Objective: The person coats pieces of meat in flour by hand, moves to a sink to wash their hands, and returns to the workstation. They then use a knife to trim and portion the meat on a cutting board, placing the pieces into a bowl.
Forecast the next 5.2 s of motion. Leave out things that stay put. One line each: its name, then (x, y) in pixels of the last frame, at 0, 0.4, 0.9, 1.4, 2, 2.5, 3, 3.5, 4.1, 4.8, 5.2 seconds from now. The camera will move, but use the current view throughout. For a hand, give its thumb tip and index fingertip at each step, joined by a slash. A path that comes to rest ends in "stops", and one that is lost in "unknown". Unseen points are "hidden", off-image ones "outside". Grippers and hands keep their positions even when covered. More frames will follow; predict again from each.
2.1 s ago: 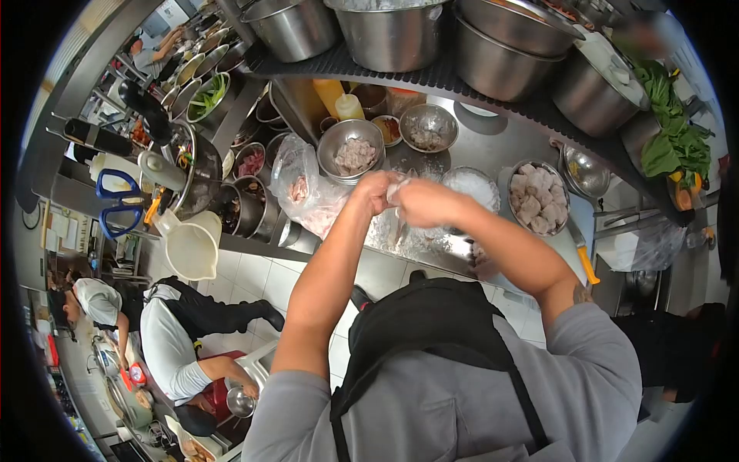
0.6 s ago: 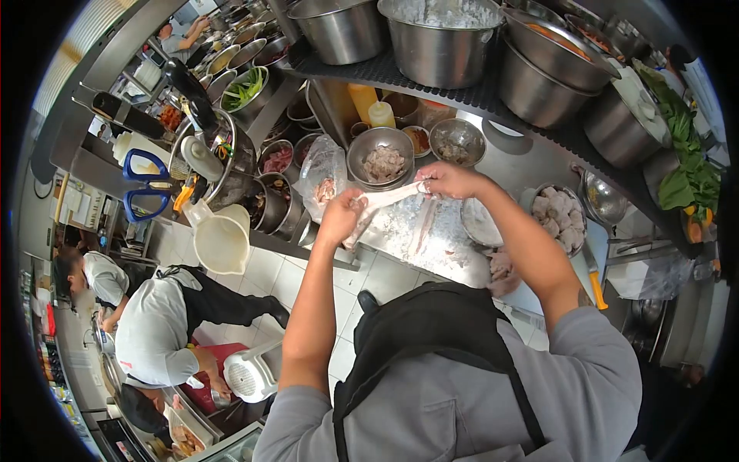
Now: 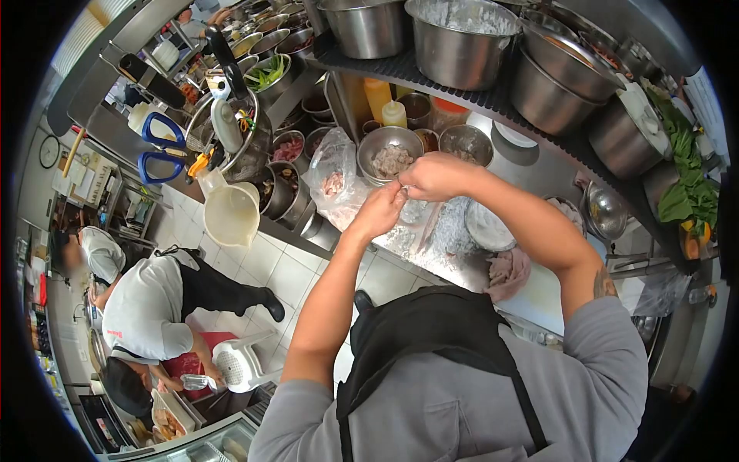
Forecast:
long pale strip of raw meat: (403, 192) (400, 200) (360, 196) (377, 195) (425, 178) (430, 203) (424, 203) (422, 209) (420, 215) (420, 206) (420, 206)
left hand: (403, 193)/(405, 187) (393, 200)/(392, 197) (365, 184)/(370, 184) (383, 180)/(381, 170) (419, 202)/(423, 200) (419, 231)/(419, 233) (414, 238)/(409, 237) (403, 248)/(399, 242) (409, 262)/(418, 247) (405, 265)/(414, 248) (403, 259)/(412, 244)
right hand: (412, 192)/(415, 187) (416, 185)/(419, 183) (392, 162)/(384, 160) (395, 184)/(374, 163) (423, 168)/(415, 164) (443, 195)/(443, 190) (445, 189)/(442, 181) (448, 178)/(447, 178) (435, 216)/(433, 212) (444, 200)/(442, 197) (437, 241)/(433, 235)

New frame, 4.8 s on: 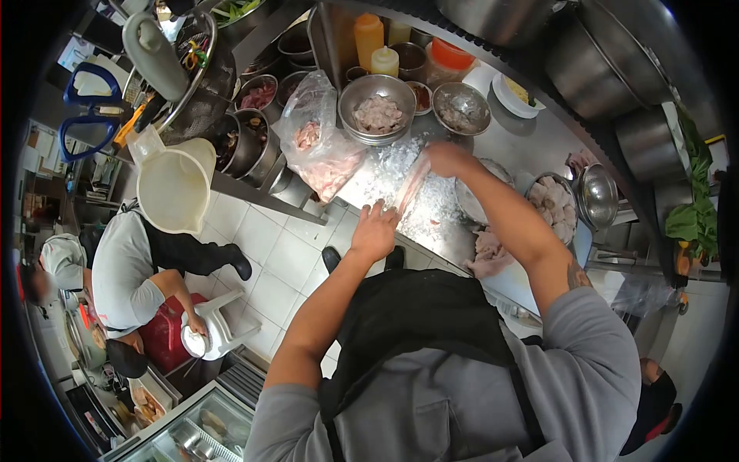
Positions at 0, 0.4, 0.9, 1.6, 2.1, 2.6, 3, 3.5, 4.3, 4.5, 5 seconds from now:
long pale strip of raw meat: (411, 185) (411, 185) (411, 185) (411, 185) (411, 185) (411, 185) (411, 185) (411, 185) (411, 185) (424, 162) (429, 147)
left hand: (385, 232)/(396, 214) (383, 226)/(394, 209) (387, 225)/(400, 208) (401, 202)/(410, 183) (413, 178)/(425, 162) (421, 163)/(427, 149) (413, 190)/(422, 173) (388, 228)/(400, 207) (391, 230)/(394, 216) (416, 204)/(413, 197) (431, 174)/(427, 171)
right hand: (433, 162)/(430, 158) (423, 207)/(418, 201) (427, 210)/(422, 197) (444, 157)/(436, 154) (444, 170)/(434, 160) (441, 189)/(433, 174) (447, 168)/(443, 160) (431, 203)/(426, 193) (434, 207)/(433, 205) (450, 157)/(445, 157) (440, 152)/(442, 154)

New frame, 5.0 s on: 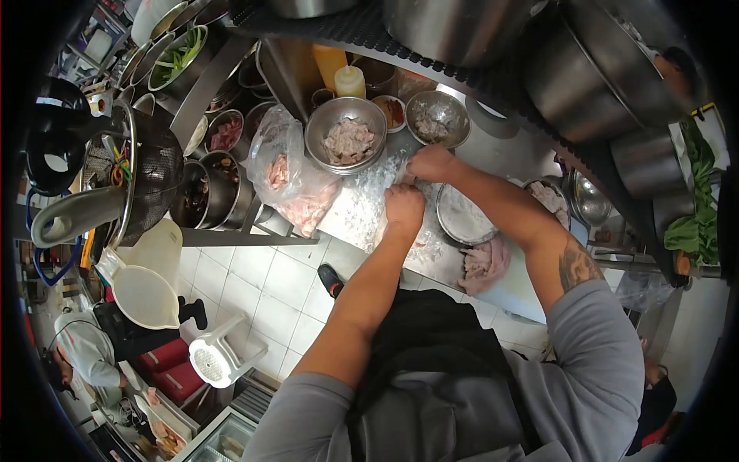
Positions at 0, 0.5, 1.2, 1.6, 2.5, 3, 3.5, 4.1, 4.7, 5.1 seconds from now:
long pale strip of raw meat: (401, 180) (403, 183) (401, 179) (401, 178) (390, 211) (392, 208) (391, 218) (392, 202) (390, 207) (395, 196)
left hand: (411, 195)/(407, 192) (406, 198)/(396, 191) (408, 196)/(405, 191) (404, 194)/(397, 187) (397, 231)/(396, 227) (395, 227)/(394, 223) (387, 235)/(385, 231) (389, 237)/(394, 220) (373, 256)/(376, 239) (371, 263)/(377, 247)
right hand: (419, 171)/(422, 172) (412, 163)/(414, 163) (420, 174)/(418, 173) (418, 174)/(416, 170) (407, 207)/(405, 206) (404, 203)/(404, 198) (403, 212)/(401, 210) (404, 191)/(404, 190) (411, 179)/(409, 177) (399, 214)/(397, 209)

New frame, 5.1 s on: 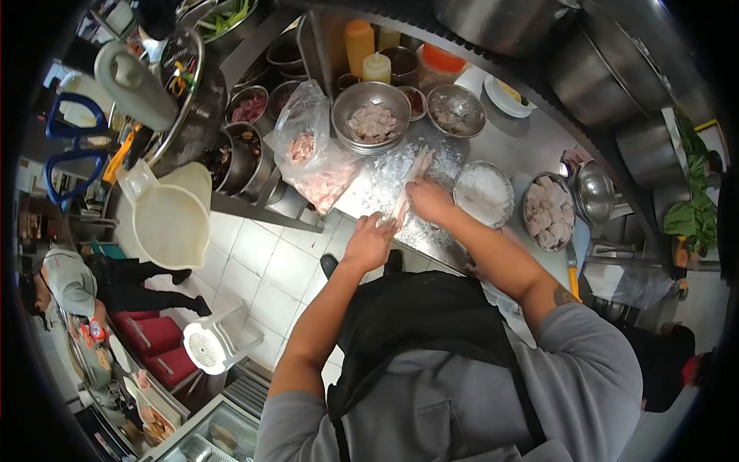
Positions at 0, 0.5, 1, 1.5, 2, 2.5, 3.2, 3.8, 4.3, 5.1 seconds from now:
left hand: (387, 242)/(394, 227) (443, 219)/(445, 206) (472, 199)/(469, 195) (475, 206)/(471, 199) (469, 185)/(468, 179) (419, 197)/(415, 177) (416, 218)/(412, 191) (375, 219)/(372, 200) (358, 234)/(360, 223) (384, 240)/(396, 224)
right hand: (416, 196)/(414, 192) (492, 206)/(494, 200) (488, 209)/(488, 206) (489, 209)/(492, 203) (482, 188)/(477, 182) (425, 165)/(421, 162) (421, 187)/(423, 161) (477, 207)/(474, 202) (416, 199)/(413, 190) (446, 213)/(445, 196)

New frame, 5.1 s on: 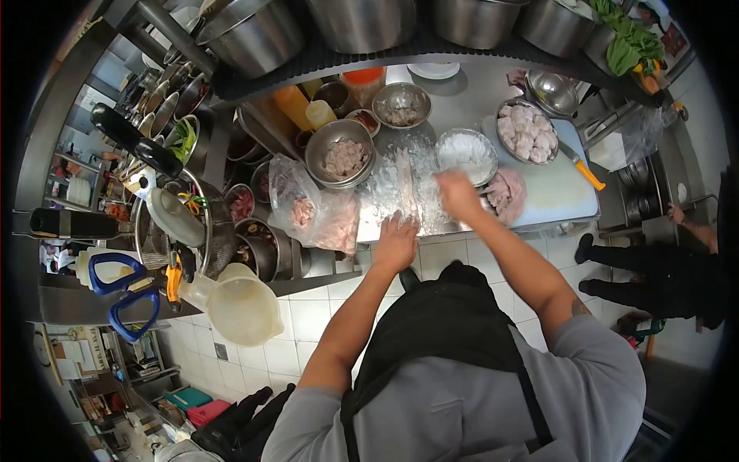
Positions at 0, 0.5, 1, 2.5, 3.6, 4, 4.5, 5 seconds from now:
left hand: (412, 243)/(413, 224) (395, 248)/(392, 233) (398, 249)/(393, 232) (358, 290)/(349, 284) (364, 309)/(356, 305) (360, 285)/(352, 280) (367, 269)/(359, 262) (373, 250)/(365, 243)
right hand: (445, 190)/(436, 177) (467, 163)/(467, 159) (417, 219)/(413, 215) (414, 99)/(406, 90) (398, 118)/(395, 113) (396, 94)/(394, 90) (463, 173)/(455, 169) (464, 170)/(452, 163)

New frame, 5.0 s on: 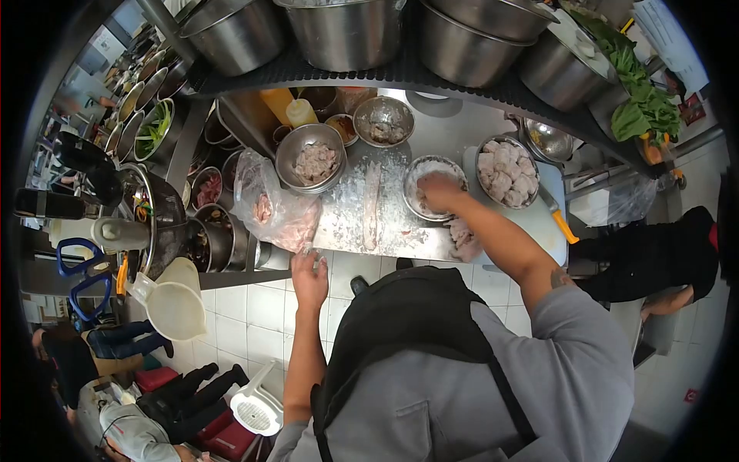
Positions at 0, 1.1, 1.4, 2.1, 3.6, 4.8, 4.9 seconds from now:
long pale strip of raw meat: (371, 207) (371, 207) (371, 207) (371, 207) (369, 196) stops
small chunk of raw meat: hidden (428, 182) (388, 191) (367, 237) (367, 226) stops
left hand: (322, 261)/(316, 253) (372, 212)/(367, 200) (377, 195)/(384, 191) (363, 237)/(363, 229) (365, 234)/(367, 222) stops
right hand: (431, 198)/(422, 189) (431, 189)/(423, 177) (397, 198)/(386, 185) (379, 248)/(377, 245) (378, 228)/(379, 220) (377, 226)/(377, 207) (376, 232)/(377, 213)

